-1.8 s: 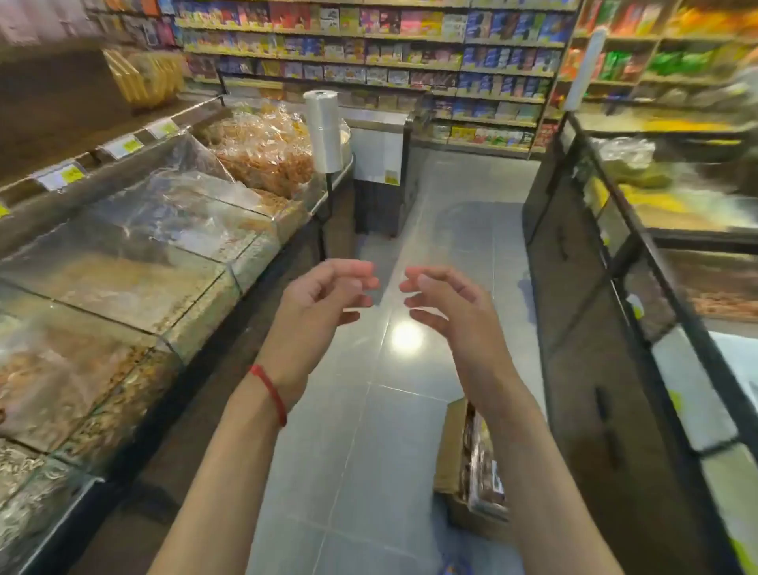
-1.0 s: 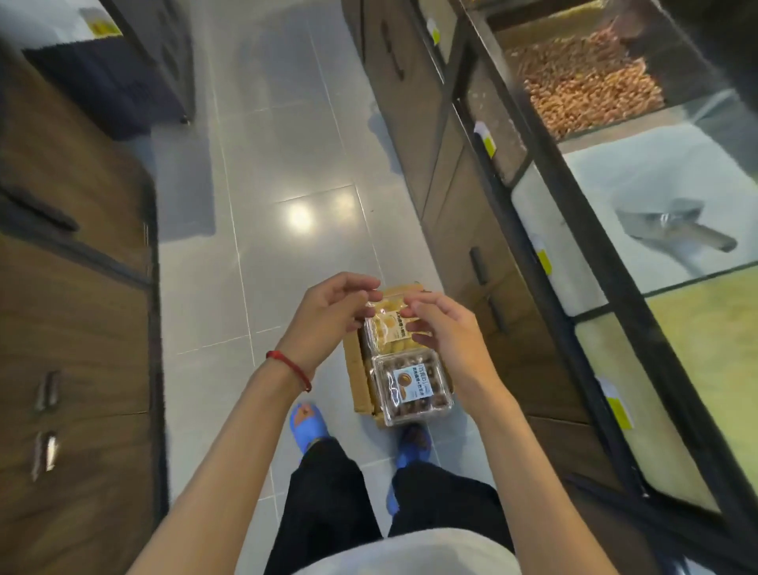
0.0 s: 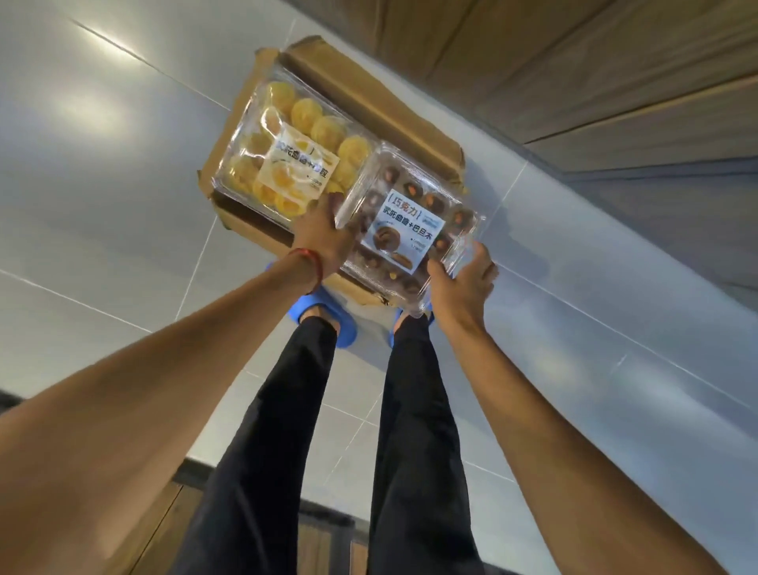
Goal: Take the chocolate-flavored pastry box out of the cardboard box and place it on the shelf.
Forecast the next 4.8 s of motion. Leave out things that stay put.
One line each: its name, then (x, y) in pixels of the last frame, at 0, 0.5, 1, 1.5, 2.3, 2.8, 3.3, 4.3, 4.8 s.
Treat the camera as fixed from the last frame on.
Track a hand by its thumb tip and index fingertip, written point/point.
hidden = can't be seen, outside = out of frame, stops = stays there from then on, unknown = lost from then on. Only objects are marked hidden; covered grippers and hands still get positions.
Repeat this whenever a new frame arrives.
clear chocolate pastry box with blue label: (406, 228) (409, 232) (378, 269) (296, 546) hidden hidden hidden hidden outside
left hand: (356, 222)/(342, 197) (375, 219)/(351, 206) (319, 306)/(267, 289) outside unknown
right hand: (430, 263)/(473, 244) (414, 262)/(458, 253) (428, 300)/(475, 236) outside/(333, 479) unknown

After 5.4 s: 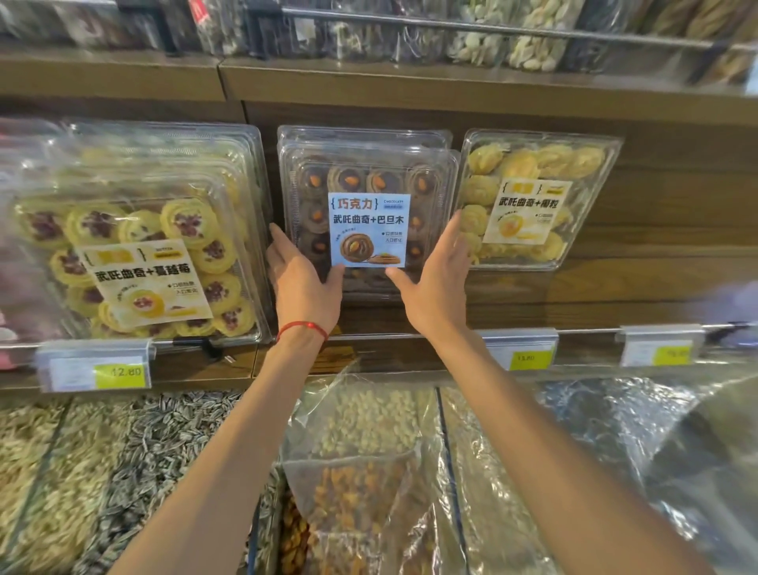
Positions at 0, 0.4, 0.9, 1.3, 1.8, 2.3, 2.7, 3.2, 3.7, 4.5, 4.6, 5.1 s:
left hand: (337, 263)/(265, 224) (359, 315)/(292, 269) (478, 461)/(467, 408) outside unknown
right hand: (390, 265)/(463, 212) (416, 305)/(470, 253) (538, 459)/(534, 419) outside unknown

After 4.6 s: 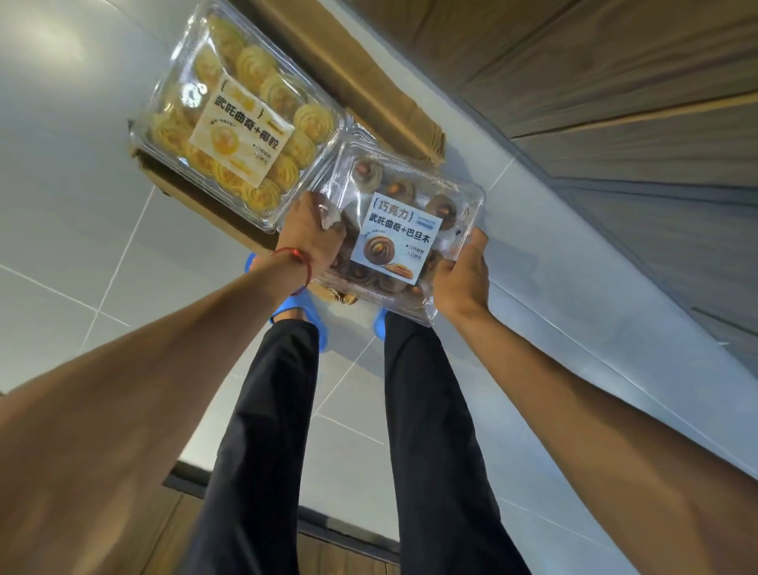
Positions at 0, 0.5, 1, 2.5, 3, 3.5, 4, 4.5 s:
clear chocolate pastry box with blue label: (398, 231) (392, 310) outside hidden hidden hidden hidden outside
left hand: (336, 223)/(328, 202) (311, 305)/(287, 314) outside unknown
right hand: (450, 263)/(462, 231) (481, 294)/(481, 243) outside/(406, 561) unknown

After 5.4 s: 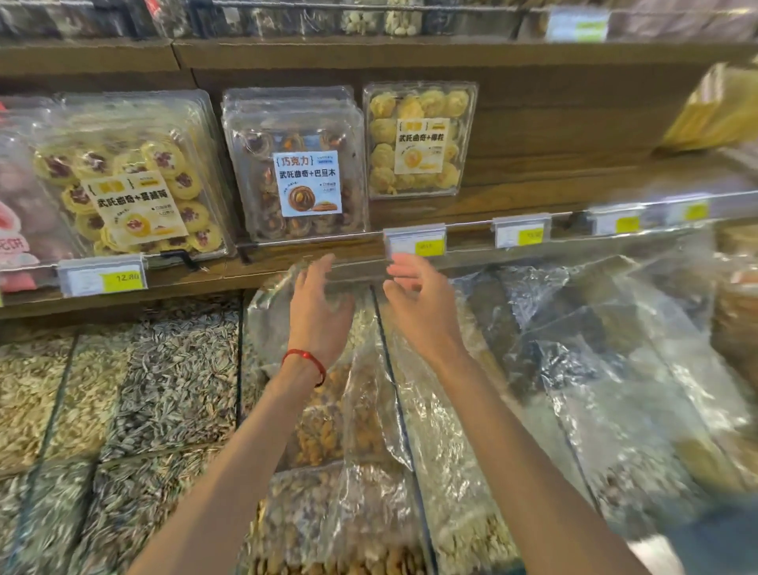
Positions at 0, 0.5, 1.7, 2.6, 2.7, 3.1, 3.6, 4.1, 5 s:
left hand: (348, 299)/(333, 257) (474, 508)/(490, 460) unknown
right hand: (390, 284)/(392, 257) (514, 549)/(518, 517) unknown

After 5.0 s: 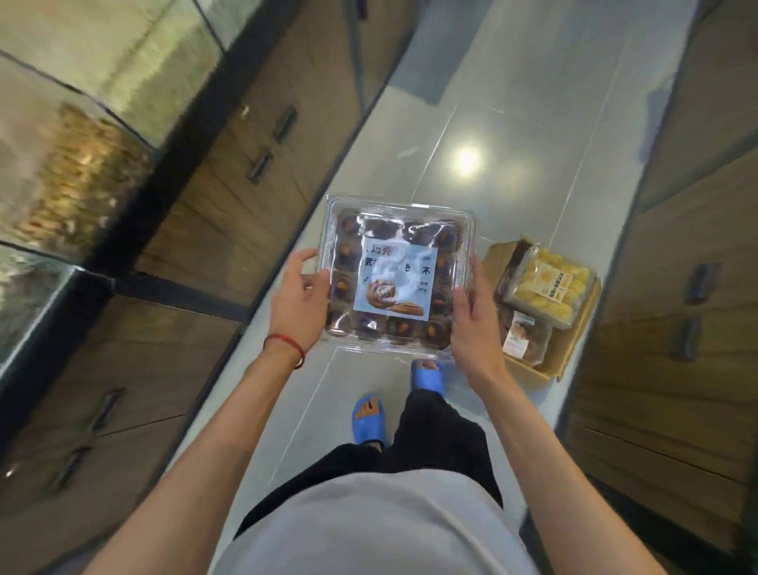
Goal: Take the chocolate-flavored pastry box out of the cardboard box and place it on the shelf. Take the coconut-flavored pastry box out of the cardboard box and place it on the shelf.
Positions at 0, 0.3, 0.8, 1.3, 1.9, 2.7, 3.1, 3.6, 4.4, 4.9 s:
clear chocolate pastry box with blue label: (396, 277) (302, 210) (84, 128) outside outside outside outside outside outside outside
left hand: (325, 269)/(319, 253) (218, 227)/(210, 210) outside outside outside outside outside outside outside outside
right hand: (463, 289)/(474, 259) (380, 198)/(367, 155) (180, 89)/(149, 52) outside outside outside outside outside outside outside

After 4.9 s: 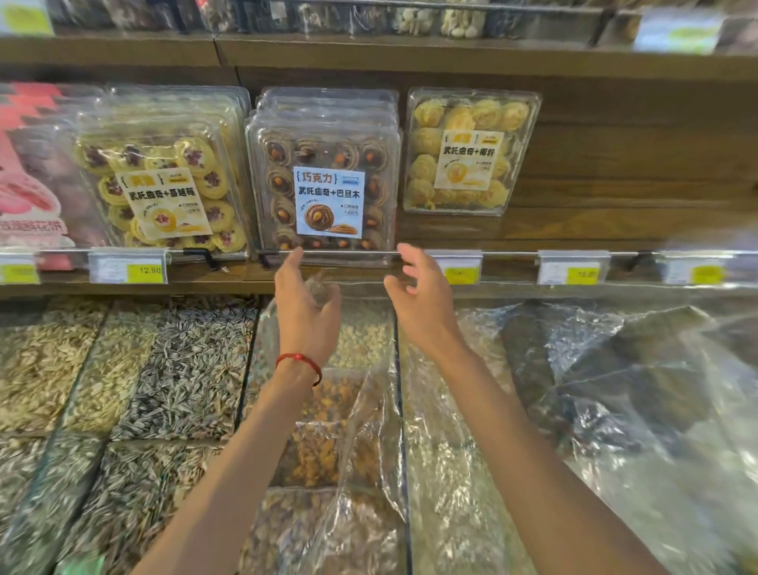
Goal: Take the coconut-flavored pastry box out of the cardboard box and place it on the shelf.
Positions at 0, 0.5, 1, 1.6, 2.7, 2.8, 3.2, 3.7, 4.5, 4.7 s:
left hand: (332, 281)/(299, 248) (410, 421)/(413, 375) outside unknown
right hand: (389, 274)/(399, 244) (438, 449)/(445, 417) outside unknown

